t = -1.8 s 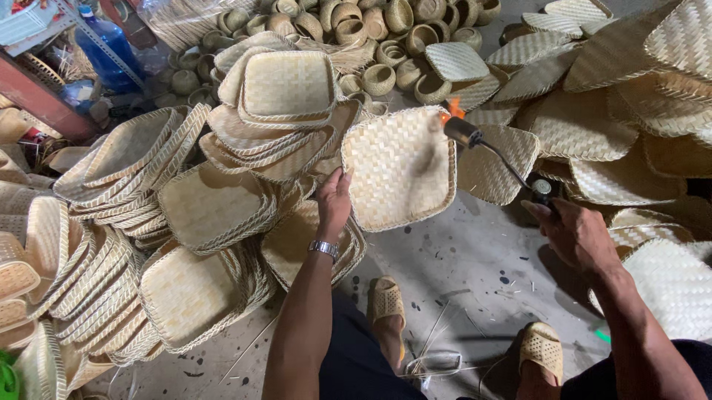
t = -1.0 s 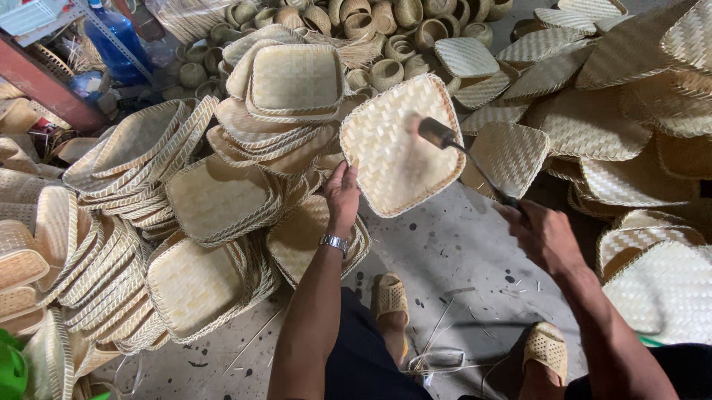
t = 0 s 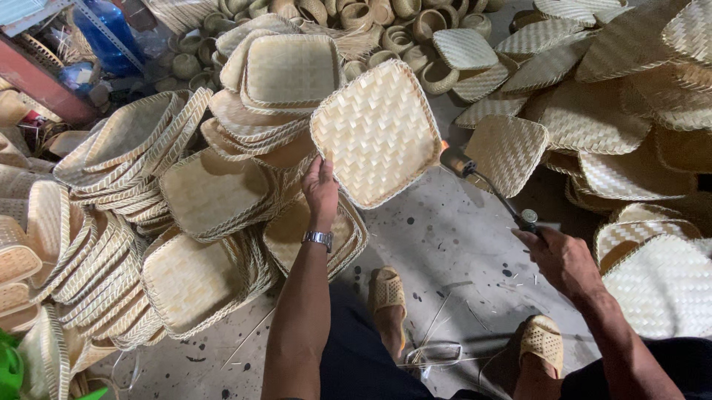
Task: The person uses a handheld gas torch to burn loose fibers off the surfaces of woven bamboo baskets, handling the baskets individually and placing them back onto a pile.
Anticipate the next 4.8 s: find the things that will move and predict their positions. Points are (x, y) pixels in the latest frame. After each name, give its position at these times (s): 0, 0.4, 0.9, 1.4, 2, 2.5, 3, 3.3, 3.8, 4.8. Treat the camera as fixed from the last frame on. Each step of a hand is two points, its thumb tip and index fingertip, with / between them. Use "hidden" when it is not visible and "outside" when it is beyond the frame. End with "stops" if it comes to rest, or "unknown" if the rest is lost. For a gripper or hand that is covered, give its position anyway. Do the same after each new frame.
handheld gas torch: (494, 191) (494, 202) (469, 176) (581, 158) (563, 167) (499, 188) (511, 181) (477, 184) (467, 180) (512, 165)
square woven bamboo tray: (376, 133) (385, 152) (405, 185) (410, 222) (438, 222) (413, 184) (405, 168) (404, 163) (401, 161) (390, 150)
left hand: (328, 161)/(323, 155) (334, 163)/(332, 155) (355, 174)/(353, 166) (408, 196)/(419, 180) (434, 211)/(436, 202) (381, 171)/(385, 169) (357, 165)/(363, 158) (357, 165)/(363, 156) (356, 165)/(363, 156) (330, 161)/(336, 153)
right hand: (523, 240)/(523, 241) (528, 241)/(529, 240) (519, 223)/(516, 230) (603, 216)/(602, 245) (589, 227)/(587, 252) (539, 236)/(540, 257) (545, 229)/(546, 255) (523, 234)/(528, 258) (500, 233)/(507, 249) (546, 220)/(552, 241)

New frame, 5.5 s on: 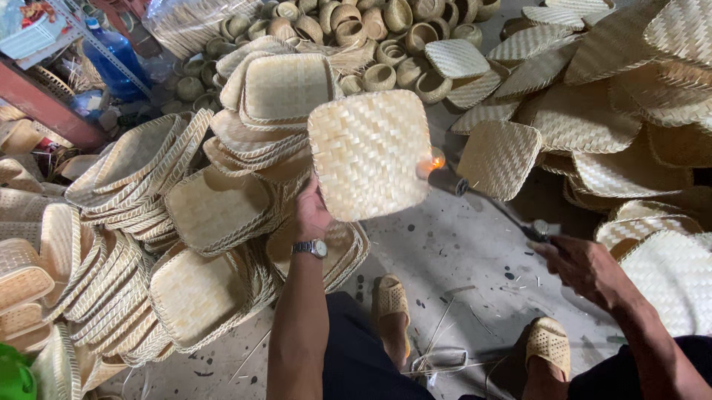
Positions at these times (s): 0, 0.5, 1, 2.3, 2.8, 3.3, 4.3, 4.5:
handheld gas torch: (498, 208) (487, 201) (443, 222) (472, 221) (521, 158) outside (579, 155) (564, 149)
square woven bamboo tray: (370, 154) (366, 154) (361, 149) (370, 156) (403, 164) outside hidden hidden
green gas hose: hidden hidden (641, 332) hidden (621, 323) outside outside outside
left hand: (312, 174)/(324, 165) (311, 174)/(323, 165) (313, 173)/(321, 164) (322, 171)/(330, 162) (341, 170)/(351, 164) outside (595, 230)/(596, 229) (583, 223)/(583, 219)
right hand: (541, 250)/(534, 248) (524, 248)/(523, 256) (489, 258)/(490, 260) (526, 258)/(522, 255) (562, 209)/(567, 231) outside (551, 246)/(571, 216) (557, 243)/(574, 210)

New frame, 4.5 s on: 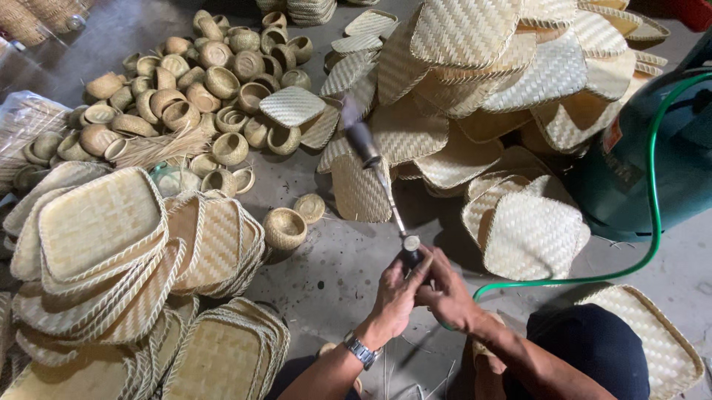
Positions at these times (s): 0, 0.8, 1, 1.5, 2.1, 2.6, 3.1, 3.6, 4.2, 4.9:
handheld gas torch: (388, 194) (321, 240) (320, 251) (325, 227) (338, 199) (392, 165) hidden hidden hidden (365, 158)
pale woven bamboo tray: (540, 73) (533, 76) (502, 33) (426, 49) (426, 49) hidden hidden hidden hidden hidden
green gas hose: (652, 250) (489, 276) (498, 274) (484, 268) (570, 296) (478, 322) hidden hidden hidden (456, 280)
left hand: (425, 262)/(428, 252) (371, 298)/(368, 285) (372, 302)/(370, 284) (371, 270)/(369, 264) (387, 255)/(384, 254) (275, 271)/(264, 261) (179, 364)/(184, 384) outside (136, 345)/(139, 348) (198, 357)/(204, 346)
right hand: (422, 278)/(422, 239) (521, 123)/(527, 124) (482, 103)/(494, 98) (392, 169)/(391, 153) (385, 286)/(379, 258) (421, 243)/(428, 253) (414, 236)/(424, 249) (408, 246)/(420, 257) (405, 233)/(418, 245) (396, 218)/(410, 229)

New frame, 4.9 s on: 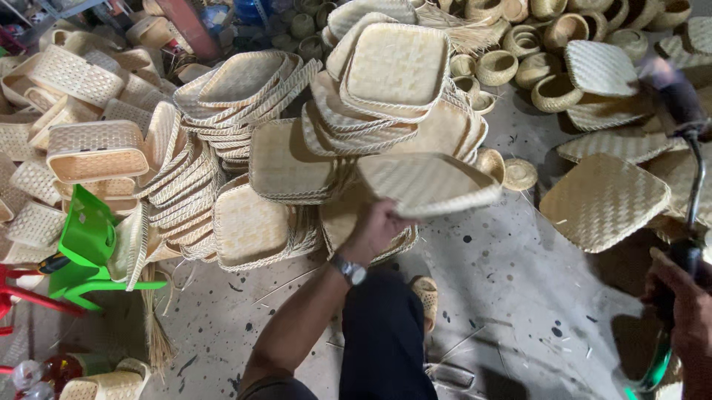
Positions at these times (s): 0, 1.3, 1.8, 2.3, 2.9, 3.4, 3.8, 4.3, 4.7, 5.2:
handheld gas torch: (699, 172) (600, 245) (640, 221) (603, 261) (649, 208) (619, 173) (625, 189) (687, 213) outside (675, 181)
square woven bamboo tray: (428, 183) (493, 140) (501, 152) (507, 153) (512, 168) (518, 191) (499, 198) (525, 188) (568, 178) (556, 253)
green gas hose: (656, 367) outside outside outside outside outside outside outside (599, 355) (637, 393)
left hand: (396, 200)/(399, 196) (423, 149)/(423, 142) (431, 151)/(433, 144) (435, 152)/(437, 142) (444, 153)/(448, 145) (462, 161)/(465, 154) (463, 171)/(469, 159) (454, 167)/(458, 157) (463, 179)/(470, 170) (512, 199)/(517, 170)
right hand: (656, 256)/(657, 279) (641, 323)/(645, 307) (665, 295)/(672, 296) (644, 322)/(645, 319) (667, 282)/(678, 307) (630, 242)/(642, 251) (646, 258)/(662, 251) (652, 287)/(648, 312) (640, 243)/(652, 251) (633, 270)/(652, 258)

